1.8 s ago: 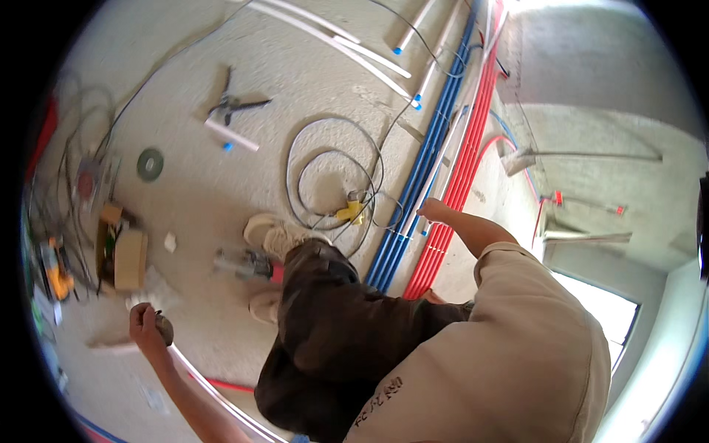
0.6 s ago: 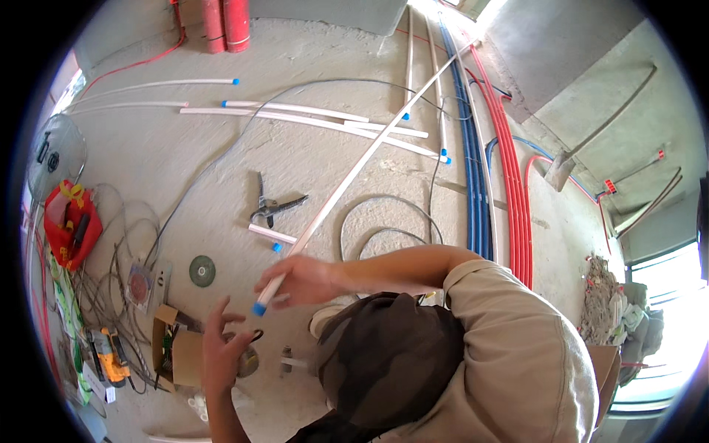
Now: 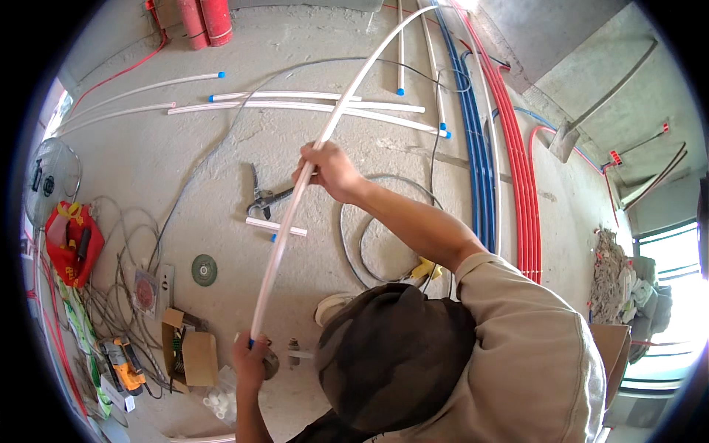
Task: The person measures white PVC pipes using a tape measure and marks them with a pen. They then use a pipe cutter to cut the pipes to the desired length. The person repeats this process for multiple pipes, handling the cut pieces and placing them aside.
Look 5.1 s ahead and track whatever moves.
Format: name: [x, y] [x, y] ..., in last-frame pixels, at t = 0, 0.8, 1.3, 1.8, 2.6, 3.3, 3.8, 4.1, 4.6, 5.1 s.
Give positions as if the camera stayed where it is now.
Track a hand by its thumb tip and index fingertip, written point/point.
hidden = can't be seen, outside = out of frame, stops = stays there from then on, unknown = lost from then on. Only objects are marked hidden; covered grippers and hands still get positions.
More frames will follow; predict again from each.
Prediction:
tape measure: [269, 363] [235, 325] [240, 341] [234, 344] [263, 357] [291, 288] [357, 190] [323, 214] [310, 209] [298, 221]
white PVC pipe with blue cap: [323, 138] [312, 142] [289, 188] [303, 166] [294, 203] [287, 206] [292, 208] [288, 219] [278, 230] [275, 247]
white PVC pipe with blue cap: [493, 155] [493, 155] [493, 155] [479, 138] [309, 187] stops
left hand: [265, 336]/[265, 340] [227, 296]/[231, 306] [229, 315]/[234, 322] [220, 321]/[227, 324] [243, 349]/[244, 349] [260, 342]/[249, 348] [258, 326]/[245, 314] [256, 335]/[247, 321] [253, 337]/[242, 322] [232, 398]/[224, 390]
right hand: [309, 150]/[307, 160] [497, 249]/[500, 246] [501, 241]/[506, 241] [498, 183]/[494, 193] [273, 316]/[272, 314] [301, 299]/[290, 287] [354, 195]/[357, 194] [330, 209]/[334, 205] [322, 195]/[325, 191] [308, 215]/[302, 207]

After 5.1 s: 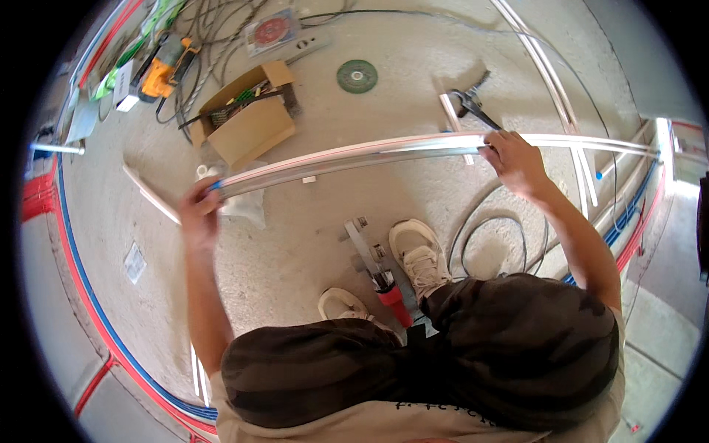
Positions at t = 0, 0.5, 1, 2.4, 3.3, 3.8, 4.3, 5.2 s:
tape measure: [490, 150] [512, 149] [501, 156] [487, 146] [484, 144] [431, 158] [464, 162] [506, 151]
white PVC pipe with blue cap: [443, 137] [405, 160] [332, 171] [323, 169] [339, 166] [315, 178] [264, 200] [264, 206]
left hand: [215, 194]/[217, 178] [139, 247]/[141, 235] [143, 242]/[144, 230] [133, 243]/[139, 235] [138, 240]/[151, 228] [138, 249]/[147, 245] [155, 250]/[162, 239] [170, 258]/[170, 250]
right hand: [486, 153]/[488, 141] [514, 149]/[510, 136] [521, 143]/[514, 134] [501, 143]/[494, 132] [482, 145]/[481, 141] [433, 160]/[430, 149] [488, 150]/[478, 135] [521, 143]/[516, 138]

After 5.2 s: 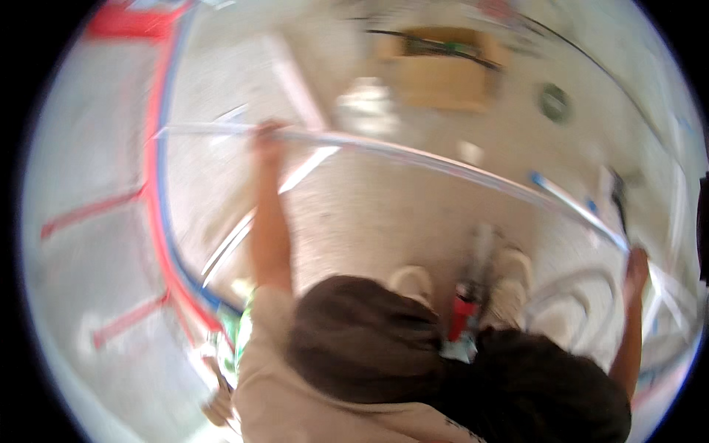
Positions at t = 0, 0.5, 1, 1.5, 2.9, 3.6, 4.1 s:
tape measure: [629, 255] [623, 263] [632, 256] [627, 253] [629, 256] [583, 220] [584, 229]
white PVC pipe with blue cap: [410, 153] [393, 147] [473, 175] [485, 175] [473, 178] [470, 162] [468, 173]
left hand: [272, 140]/[278, 132] [255, 131]/[270, 121] [252, 127]/[258, 120] [246, 121]/[251, 123] [232, 120]/[242, 121] [266, 114]/[286, 109] [265, 127]/[267, 128]
right hand: [631, 253]/[630, 246] [634, 252]/[634, 248] [625, 259]/[626, 252] [621, 249]/[623, 238] [624, 251]/[624, 245] [579, 216]/[580, 215] [583, 232]/[585, 225]

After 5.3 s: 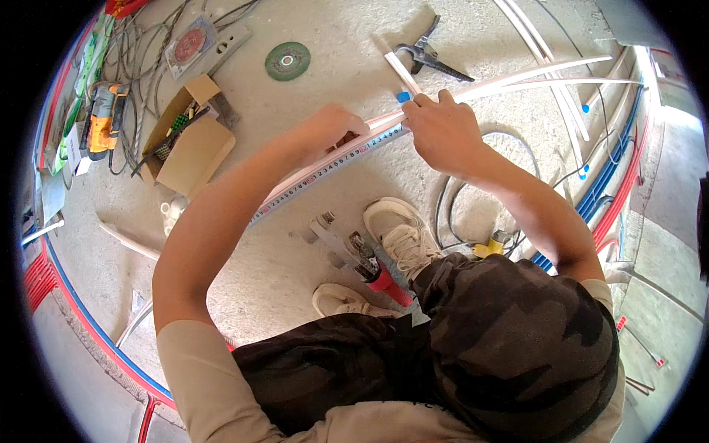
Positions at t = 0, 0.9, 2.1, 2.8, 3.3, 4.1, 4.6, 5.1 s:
tape measure: [410, 124] [404, 173] [458, 151] stops
white PVC pipe with blue cap: [305, 172] [295, 142] [273, 104] [299, 135] [311, 151] [310, 147] [310, 150] [337, 140]
black pipe cutter: [422, 55] [422, 55] [431, 60] [372, 153] [373, 147] [370, 147] [373, 146] [377, 145]
left hand: [363, 135]/[357, 144] [349, 117]/[346, 128] [320, 89]/[316, 96] [345, 113]/[334, 118] [355, 131]/[345, 133] [353, 132]/[348, 130] [354, 134]/[352, 128] [355, 139]/[349, 141]
right hand: [419, 125]/[419, 120] [392, 198]/[400, 165] [455, 82]/[421, 42] [364, 175]/[371, 149] [368, 171]/[372, 139] [363, 170]/[376, 163] [364, 168]/[379, 167] [366, 170]/[388, 176]

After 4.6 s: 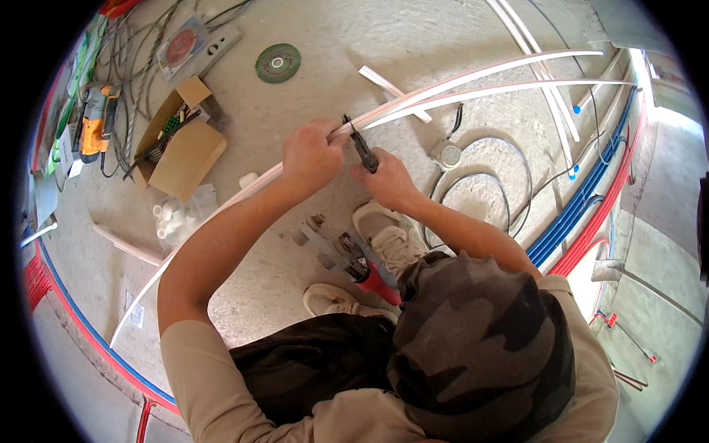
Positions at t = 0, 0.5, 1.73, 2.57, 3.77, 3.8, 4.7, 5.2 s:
tape measure: [446, 154] [446, 154] [446, 154] [429, 148] [508, 196] [497, 198] [519, 113] [495, 82]
white PVC pipe with blue cap: [299, 155] [328, 144] [157, 268] [138, 331] [137, 324] stops
white PVC pipe section without cap: hidden hidden [488, 79] [488, 79] [488, 79] [488, 79] [389, 41] [352, 74]
black pipe cutter: [362, 148] [366, 146] [391, 190] stops
left hand: [343, 137]/[341, 130] [344, 141]/[338, 143] [227, 218]/[228, 211] [205, 273]/[199, 270] [307, 48]/[311, 46] [305, 38]/[313, 33] [209, 256]/[212, 257] [222, 284]/[225, 283]
right hand: [352, 169]/[368, 168] [355, 172]/[376, 177] [418, 173]/[430, 136] [447, 99]/[417, 125] [486, 194]/[483, 191] [493, 202]/[490, 205] [521, 92]/[511, 89] [490, 55]/[480, 52]

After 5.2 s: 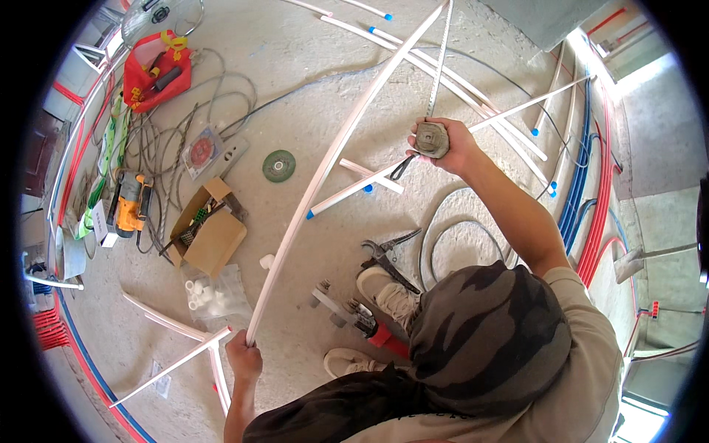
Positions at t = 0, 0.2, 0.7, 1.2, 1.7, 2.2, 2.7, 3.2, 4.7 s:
tape measure: [431, 138] [436, 139] [437, 143] [399, 141] [301, 279] [292, 306] [286, 309] [285, 309] [297, 276]
white PVC pipe section without cap: [327, 164] [335, 164] [339, 163] [327, 160] [134, 267] [108, 346] [120, 358] [127, 361] [122, 348]
left hand: [248, 349]/[251, 348] [248, 346]/[251, 345] [251, 343]/[255, 342] [287, 342]/[288, 340] [212, 298]/[254, 299] [166, 324]/[200, 302] [180, 317]/[206, 315] [179, 317]/[203, 320] [219, 325]/[239, 329]
right hand: [427, 120]/[419, 120] [433, 120]/[424, 120] [434, 125]/[425, 125] [404, 109]/[387, 122] [281, 282]/[279, 269] [276, 327]/[270, 297] [281, 331]/[280, 299] [278, 333]/[274, 303] [286, 282]/[281, 274]

